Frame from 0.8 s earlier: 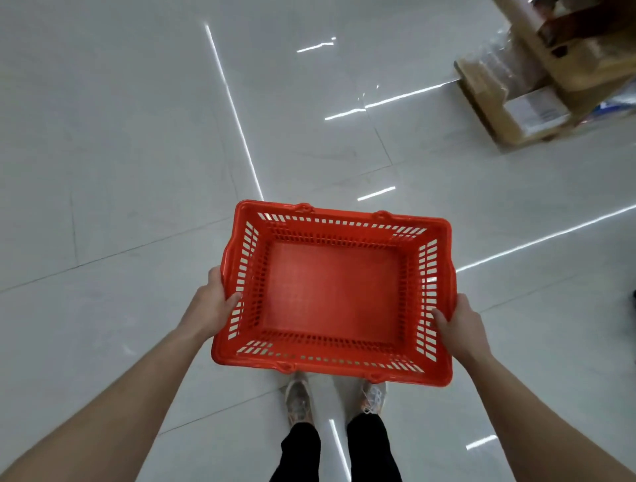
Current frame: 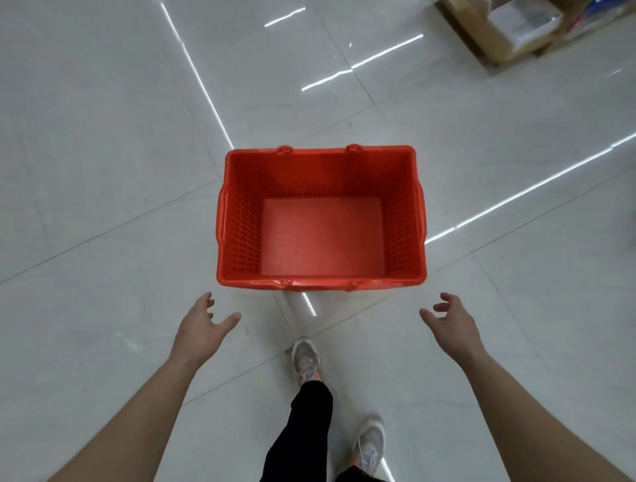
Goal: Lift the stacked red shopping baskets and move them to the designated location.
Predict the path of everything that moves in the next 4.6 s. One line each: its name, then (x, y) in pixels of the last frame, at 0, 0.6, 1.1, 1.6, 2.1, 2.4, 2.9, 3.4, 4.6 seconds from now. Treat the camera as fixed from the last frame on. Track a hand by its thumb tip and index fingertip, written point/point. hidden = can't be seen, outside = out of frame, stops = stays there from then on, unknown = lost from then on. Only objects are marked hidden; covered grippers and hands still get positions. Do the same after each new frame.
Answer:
red shopping basket: (322, 219) (322, 219) (324, 215) (412, 233) (582, 318) outside outside outside outside
stack of red shopping baskets: (322, 238) (322, 238) (324, 240) (394, 255) (523, 321) (598, 360) outside outside outside
left hand: (240, 312)/(208, 292) (268, 304)/(234, 284) (277, 291)/(243, 272) (341, 292)/(312, 263) (472, 325)/(458, 284) (555, 349)/(547, 305) outside outside outside
right hand: (422, 309)/(443, 294) (382, 300)/(409, 281) (368, 295)/(404, 278) (432, 321)/(469, 319) (552, 401)/(601, 425) (624, 441)/outside outside outside outside

